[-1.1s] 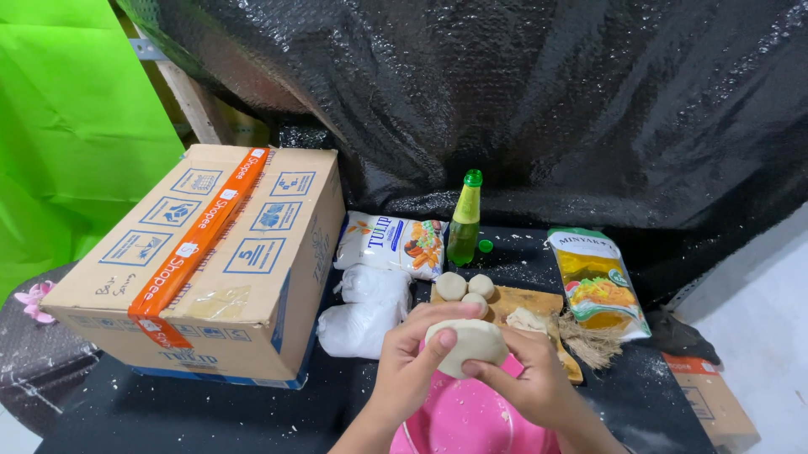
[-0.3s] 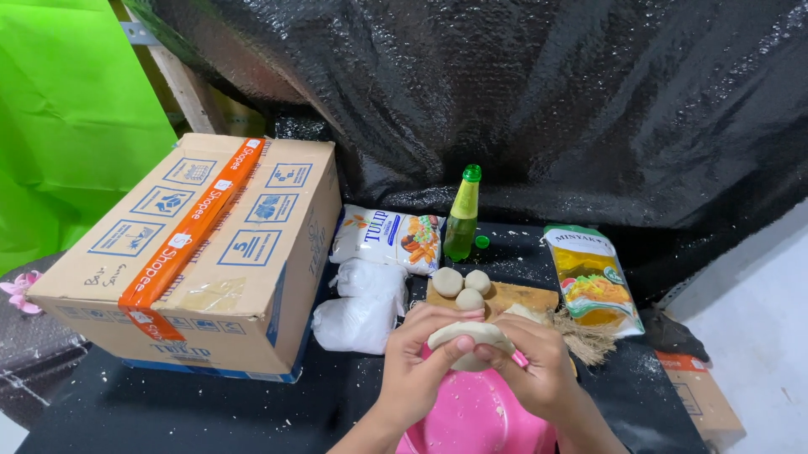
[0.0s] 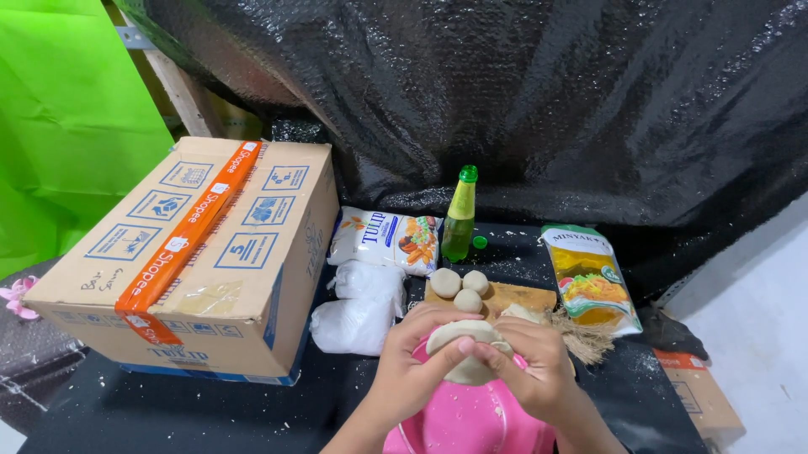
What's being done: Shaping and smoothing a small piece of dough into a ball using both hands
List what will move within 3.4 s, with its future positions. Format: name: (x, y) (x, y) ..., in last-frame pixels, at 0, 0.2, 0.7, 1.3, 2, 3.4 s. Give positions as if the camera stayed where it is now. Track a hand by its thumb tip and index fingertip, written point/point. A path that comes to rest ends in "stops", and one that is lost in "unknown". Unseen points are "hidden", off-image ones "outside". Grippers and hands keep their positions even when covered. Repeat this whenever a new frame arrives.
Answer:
piece of pale dough: (467, 349) (455, 342) (460, 352) (459, 352) (452, 340) (452, 349)
left hand: (471, 341)/(477, 318) (457, 329)/(462, 313) (464, 337)/(470, 321) (461, 330)/(466, 322) (463, 339)/(469, 321) (450, 329)/(456, 319)
right hand: (476, 347)/(493, 366) (477, 349)/(468, 335) (479, 344)/(470, 332) (479, 348)/(472, 328) (460, 361)/(453, 327) (467, 346)/(468, 330)

